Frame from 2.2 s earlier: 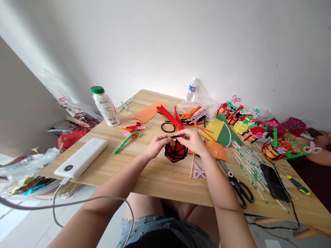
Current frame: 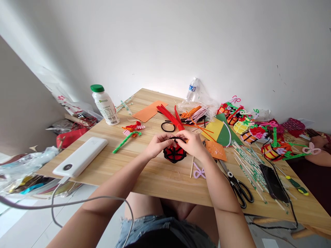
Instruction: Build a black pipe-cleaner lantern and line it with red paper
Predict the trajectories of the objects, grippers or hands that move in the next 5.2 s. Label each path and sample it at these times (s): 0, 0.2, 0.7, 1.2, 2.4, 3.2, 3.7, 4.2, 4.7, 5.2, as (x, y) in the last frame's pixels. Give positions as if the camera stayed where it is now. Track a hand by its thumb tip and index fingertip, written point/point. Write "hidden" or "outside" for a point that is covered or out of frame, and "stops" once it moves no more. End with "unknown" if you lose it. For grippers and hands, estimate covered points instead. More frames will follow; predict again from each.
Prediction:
black pipe-cleaner lantern with red top: (175, 149) (175, 150) (174, 152) (175, 154) (175, 152) (175, 152) (174, 152) (174, 153) (174, 149) (177, 140)
left hand: (175, 140)/(175, 139) (177, 142)/(174, 138) (178, 144)/(173, 142) (176, 145)/(174, 144) (177, 144)/(175, 143) (176, 143)/(174, 141) (175, 143)/(174, 142) (176, 143)/(175, 143) (173, 140)/(171, 139) (169, 144)/(170, 141)
right hand: (178, 139)/(175, 137) (178, 140)/(174, 139) (177, 140)/(174, 141) (176, 140)/(176, 144) (179, 141)/(177, 144) (179, 141)/(177, 143) (178, 140)/(179, 146) (176, 141)/(179, 149) (183, 131)/(181, 137) (182, 133)/(182, 124)

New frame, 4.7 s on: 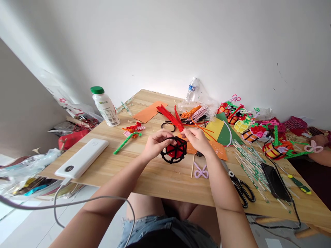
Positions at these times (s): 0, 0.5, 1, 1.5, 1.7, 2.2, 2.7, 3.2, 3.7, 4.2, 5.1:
black pipe-cleaner lantern with red top: (174, 149) (177, 140) (175, 152) (181, 158) (182, 159) (181, 160) (181, 160) (181, 160) (181, 160) (181, 155) (181, 156)
left hand: (173, 140)/(171, 139) (169, 145)/(170, 142) (165, 127)/(172, 132) (175, 139)/(180, 144) (173, 146)/(176, 146) (166, 144)/(168, 144) (173, 139)/(175, 138) (174, 157)/(183, 139) (170, 146)/(174, 135) (172, 150)/(176, 136) (173, 136)/(172, 139)
right hand: (183, 131)/(181, 137) (182, 133)/(182, 124) (176, 155)/(169, 139) (189, 160)/(181, 144) (185, 168)/(184, 143) (191, 162)/(187, 146) (194, 157)/(189, 145) (195, 148)/(190, 145) (196, 156)/(191, 156) (191, 155)/(188, 148) (185, 152)/(185, 140)

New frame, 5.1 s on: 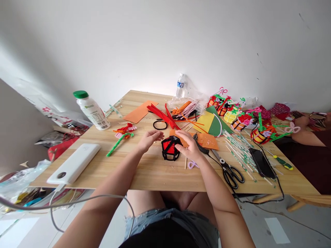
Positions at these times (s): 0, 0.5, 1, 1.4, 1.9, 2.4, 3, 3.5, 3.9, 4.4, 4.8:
black pipe-cleaner lantern with red top: (171, 148) (176, 138) (174, 128) (174, 128) (175, 127) (176, 127) (175, 126) (173, 125) (171, 125) (173, 125) (175, 126)
left hand: (163, 132)/(163, 134) (157, 128)/(158, 134) (170, 137)/(167, 141) (167, 137)/(165, 139) (168, 137)/(166, 139) (169, 140)/(169, 140) (169, 139)/(166, 139) (168, 137)/(163, 136) (164, 135)/(160, 135) (165, 136)/(166, 138) (164, 138)/(165, 140)
right hand: (176, 144)/(174, 134) (184, 125)/(185, 123) (186, 114)/(188, 114) (186, 115)/(188, 115) (187, 114)/(189, 114) (189, 113)/(191, 113) (189, 113)/(191, 113) (188, 114)/(190, 114) (186, 115)/(187, 115) (188, 114)/(190, 114) (190, 113)/(192, 113)

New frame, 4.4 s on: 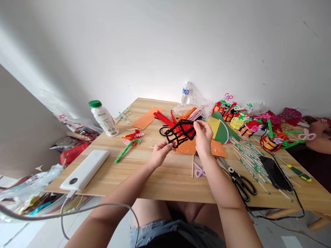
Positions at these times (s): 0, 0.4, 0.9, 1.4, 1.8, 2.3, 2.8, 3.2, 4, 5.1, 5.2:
black pipe-cleaner lantern with red top: (180, 133) (182, 134) (183, 132) (183, 133) (182, 134) (180, 135) (173, 133) (174, 132) (175, 131) (172, 135) (174, 133)
left hand: (172, 144)/(173, 145) (171, 145)/(172, 147) (171, 144)/(169, 143) (167, 137)/(172, 139) (168, 142)/(171, 145) (169, 142)/(171, 144) (171, 148)/(173, 143) (171, 149)/(173, 147) (171, 149)/(174, 145) (167, 152)/(170, 153) (168, 150)/(170, 152)
right hand: (195, 122)/(197, 121) (196, 121)/(198, 121) (196, 121)/(198, 120) (195, 121)/(196, 120) (196, 121)/(196, 118) (194, 123)/(194, 125) (173, 134)/(177, 140) (172, 136)/(175, 142) (173, 138)/(175, 142) (169, 141)/(171, 145) (170, 140)/(172, 144)

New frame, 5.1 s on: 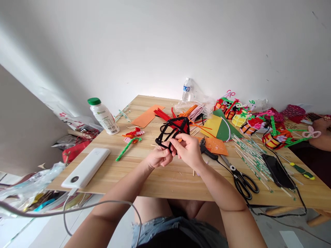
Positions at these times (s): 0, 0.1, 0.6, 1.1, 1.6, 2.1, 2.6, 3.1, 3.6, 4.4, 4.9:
black pipe-cleaner lantern with red top: (173, 133) (175, 132) (180, 126) (180, 125) (180, 129) (180, 132) (184, 131) (183, 130) (182, 130) (184, 130) (178, 134)
left hand: (168, 150)/(171, 151) (169, 148)/(172, 150) (173, 144)/(173, 146) (174, 142)/(174, 147) (172, 138)/(173, 140) (172, 140)/(173, 141) (169, 135)/(172, 141) (172, 141)/(172, 141) (173, 143)/(173, 143) (172, 141)/(175, 141) (170, 136)/(174, 142)
right hand: (170, 140)/(172, 143) (171, 139)/(173, 142) (176, 137)/(176, 141) (176, 137)/(175, 143) (176, 141)/(174, 143) (187, 136)/(191, 112) (186, 132)/(186, 118) (184, 131)/(186, 119) (181, 130)/(188, 117) (182, 132)/(190, 117) (188, 127)/(187, 125)

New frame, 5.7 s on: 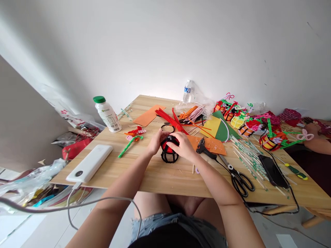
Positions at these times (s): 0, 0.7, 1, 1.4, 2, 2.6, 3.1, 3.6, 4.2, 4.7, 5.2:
black pipe-cleaner lantern with red top: (170, 149) (171, 150) (171, 149) (169, 145) (166, 147) (167, 147) (166, 147) (172, 139) (172, 144) (174, 150) (174, 151)
left hand: (162, 128)/(170, 134) (170, 155)/(174, 135) (172, 150)/(174, 133) (166, 133)/(169, 128) (155, 127)/(168, 131) (158, 127)/(170, 133) (151, 124)/(164, 130) (165, 131)/(167, 133) (167, 131)/(169, 133) (177, 147)/(180, 145) (176, 147)/(177, 146)
right hand: (168, 142)/(168, 135) (181, 151)/(175, 142) (179, 155)/(175, 149) (177, 149)/(180, 133) (169, 152)/(175, 136) (177, 148)/(177, 134) (171, 154)/(173, 155) (180, 142)/(178, 144) (179, 145)/(176, 141) (179, 145)/(178, 144) (180, 146)/(177, 145)

